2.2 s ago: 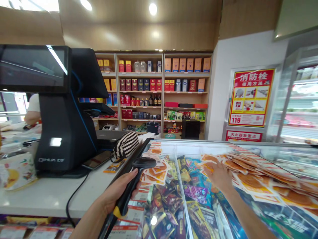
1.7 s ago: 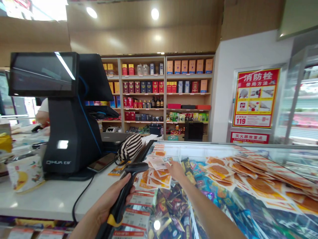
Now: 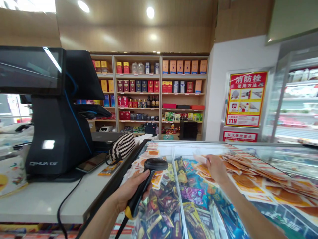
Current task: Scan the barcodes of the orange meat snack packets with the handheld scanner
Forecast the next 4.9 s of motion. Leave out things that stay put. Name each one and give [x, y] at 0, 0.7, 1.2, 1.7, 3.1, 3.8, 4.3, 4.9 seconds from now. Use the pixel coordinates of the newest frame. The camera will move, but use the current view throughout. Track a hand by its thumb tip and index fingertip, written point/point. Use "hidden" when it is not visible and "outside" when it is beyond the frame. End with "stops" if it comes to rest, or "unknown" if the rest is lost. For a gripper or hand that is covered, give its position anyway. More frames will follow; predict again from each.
black and yellow barcode scanner: [144, 183] [120, 189] [114, 194] [131, 186] [138, 180] [123, 186] [143, 182] [154, 180]
orange meat snack packet: hidden [146, 166] [135, 165] [171, 156] [210, 161] [207, 162] [207, 162] hidden
orange meat snack packet: hidden hidden hidden [155, 173] [155, 173] [155, 172] [179, 159] [186, 155]
left hand: [150, 170]/[151, 181] [126, 174]/[127, 188] [119, 180]/[122, 192] [137, 171]/[139, 184] [143, 167]/[145, 177] [130, 171]/[131, 186] [148, 169]/[150, 180] [158, 167]/[162, 177]
right hand: [207, 160]/[204, 160] [175, 166]/[174, 162] [147, 167]/[144, 163] [180, 156]/[175, 156] [209, 167]/[209, 162] [167, 178]/[162, 174] [188, 161]/[185, 161] [196, 159]/[193, 159]

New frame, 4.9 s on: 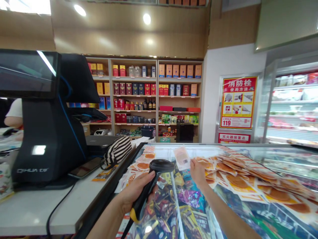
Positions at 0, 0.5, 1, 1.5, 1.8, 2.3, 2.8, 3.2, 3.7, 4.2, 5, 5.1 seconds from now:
black and yellow barcode scanner: [150, 184] [141, 181] [123, 187] [106, 197] [112, 195] [143, 185] [144, 183] [135, 184] [108, 196] [99, 204] [133, 191] [136, 189]
orange meat snack packet: [182, 158] [200, 161] [201, 163] [201, 163] [201, 163] hidden hidden hidden hidden hidden hidden hidden
orange meat snack packet: [148, 181] [148, 181] [148, 181] [142, 181] [152, 169] [182, 163] [199, 151] [220, 163] [223, 165] stops
orange meat snack packet: hidden hidden hidden hidden [147, 184] [147, 184] [147, 184] [147, 184] [147, 184] [143, 180] [177, 164] [179, 163]
left hand: [154, 171]/[159, 181] [146, 167]/[150, 175] [129, 172]/[131, 182] [115, 180]/[118, 188] [119, 179]/[120, 196] [148, 172]/[152, 182] [150, 170]/[152, 180] [141, 171]/[143, 181] [117, 180]/[119, 191] [110, 186]/[111, 200] [140, 179]/[142, 190] [144, 179]/[146, 186]
right hand: [192, 162]/[189, 162] [212, 161]/[207, 157] [208, 163]/[204, 159] [147, 190]/[150, 179] [163, 171]/[160, 170] [190, 164]/[186, 166] [206, 157]/[204, 153] [224, 169]/[220, 166] [171, 175]/[171, 167] [149, 187]/[149, 182] [187, 164]/[184, 167] [189, 164]/[185, 167]

